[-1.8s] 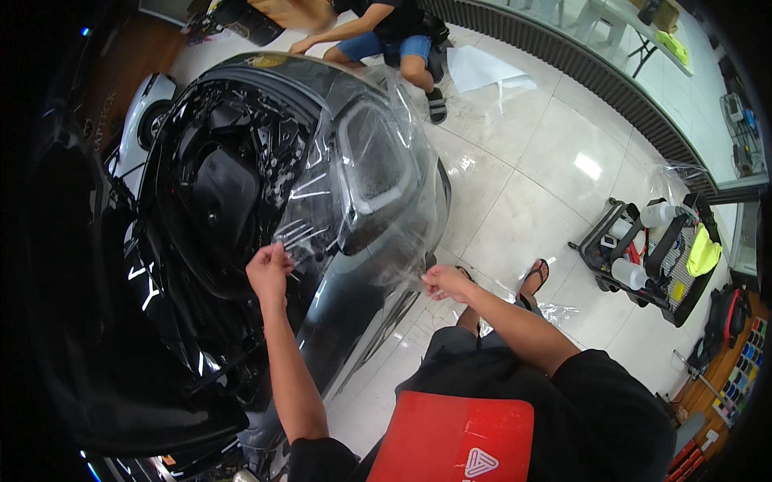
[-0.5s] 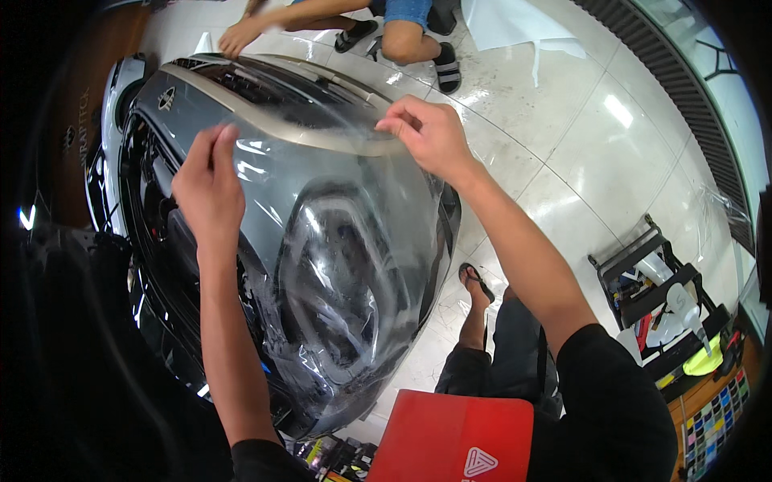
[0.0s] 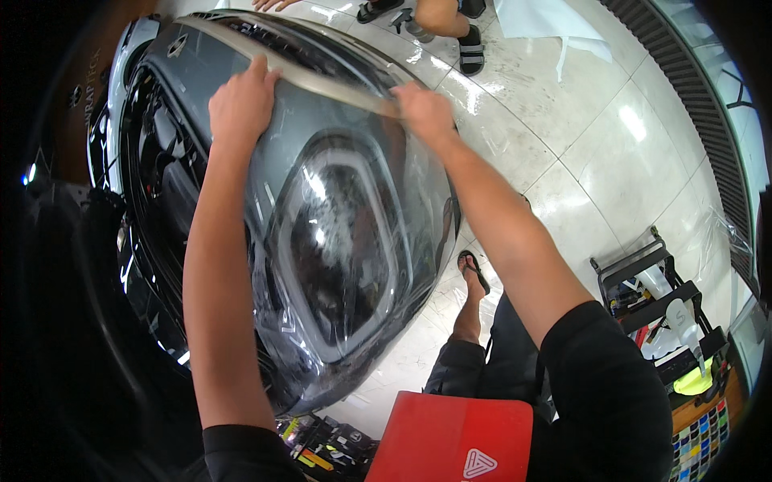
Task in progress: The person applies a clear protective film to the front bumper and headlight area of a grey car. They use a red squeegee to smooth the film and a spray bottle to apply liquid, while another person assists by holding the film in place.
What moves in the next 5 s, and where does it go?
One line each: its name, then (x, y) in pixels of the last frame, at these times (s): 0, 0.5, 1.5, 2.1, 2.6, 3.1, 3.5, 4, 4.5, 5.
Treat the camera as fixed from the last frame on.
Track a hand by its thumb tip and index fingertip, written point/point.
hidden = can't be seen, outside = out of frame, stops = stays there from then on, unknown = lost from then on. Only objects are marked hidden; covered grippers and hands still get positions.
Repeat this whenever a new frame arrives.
clear protective film: (344, 223) (335, 273) (357, 400) (335, 354) (344, 333) (370, 367) (375, 342) (374, 397) (352, 424) (359, 415)
white spray bottle with black trigger: (683, 323) (683, 323) (683, 323) (683, 323) (683, 323) (683, 323) (619, 389) (542, 417) (403, 407) (403, 405)
left hand: (265, 66)/(245, 76) (240, 300)/(254, 290) (233, 415)/(247, 416) (239, 365)/(252, 371) (236, 351)/(250, 357) (391, 389)/(402, 387) (374, 383)/(373, 378) (395, 403)/(394, 404) (418, 411)/(419, 411) (416, 408)/(415, 403)
right hand: (407, 95)/(413, 97) (474, 281)/(474, 271) (458, 375)/(448, 376) (415, 355)/(409, 359) (408, 348)/(403, 351) (419, 376)/(416, 378) (614, 371)/(621, 378) (556, 397)/(572, 383) (392, 372)/(387, 360) (401, 381)/(402, 368)

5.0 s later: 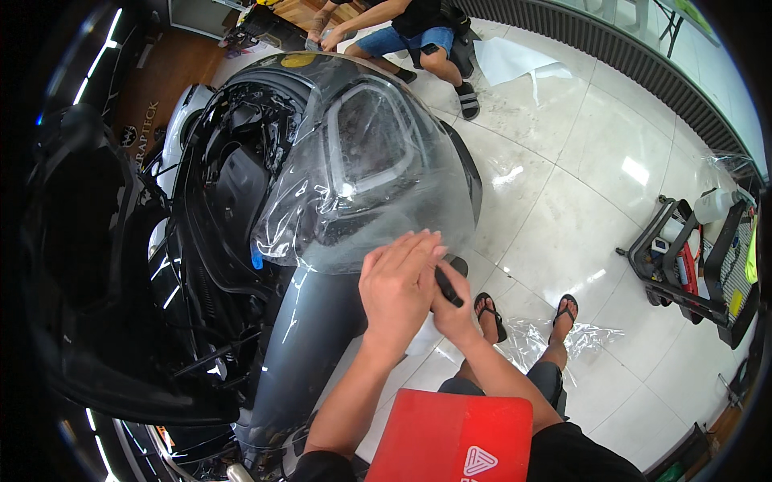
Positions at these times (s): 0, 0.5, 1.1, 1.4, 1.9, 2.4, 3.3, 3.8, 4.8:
clear protective film: (362, 187) (380, 168) (392, 158) (379, 159) (360, 185) (359, 184) (364, 179) (357, 192) (352, 196)
red squeegee: (455, 436) (455, 436) (455, 436) (455, 436) (555, 260) (513, 265) (523, 259) (513, 278) (487, 292)
white spray bottle with black trigger: (426, 329) (482, 316) (695, 301) (688, 286) stops
left hand: (437, 251)/(434, 239) (429, 265)/(430, 255) (403, 277)/(404, 266) (431, 274)/(434, 261) (450, 287)/(456, 267) (280, 223)/(270, 228) (298, 201)/(294, 202) (282, 211)/(269, 222) (301, 234)/(295, 252)
right hand: (422, 275)/(422, 263) (511, 249)/(511, 246) (715, 286)/(725, 295) (715, 345)/(756, 286) (505, 262)/(489, 253) (479, 257)/(470, 248) (487, 248)/(478, 243) (475, 266)/(469, 257) (453, 284)/(450, 276)

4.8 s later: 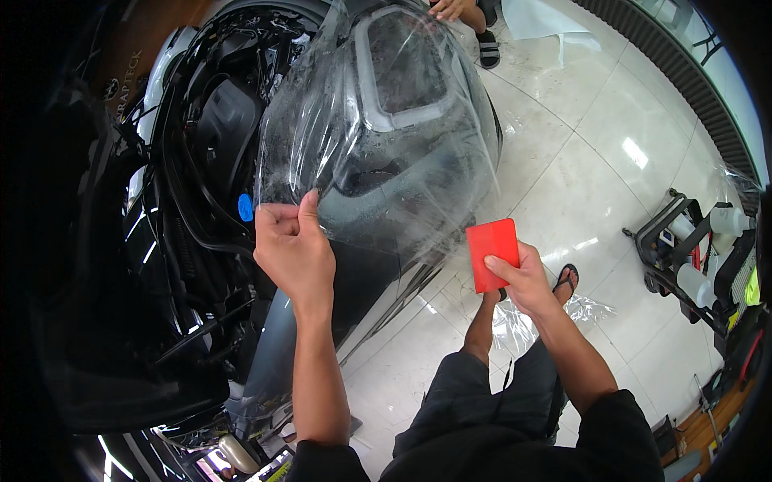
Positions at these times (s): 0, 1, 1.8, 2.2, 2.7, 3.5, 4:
clear protective film: (376, 145) (372, 130) (384, 122) (386, 122) (378, 116) (394, 113) (394, 113)
red squeegee: (493, 254) (408, 131) (359, 198) (346, 199) (383, 195) (571, 469) (593, 400)
left hand: (308, 194)/(300, 219) (302, 198)/(303, 222) (296, 197)/(303, 219) (292, 199)/(300, 218) (295, 201)/(304, 218) (424, 256)/(419, 257) (457, 241)/(454, 234)
right hand: (490, 260)/(484, 248) (419, 154)/(395, 128) (377, 216)/(352, 188) (371, 213)/(346, 189) (375, 205)/(378, 197) unknown

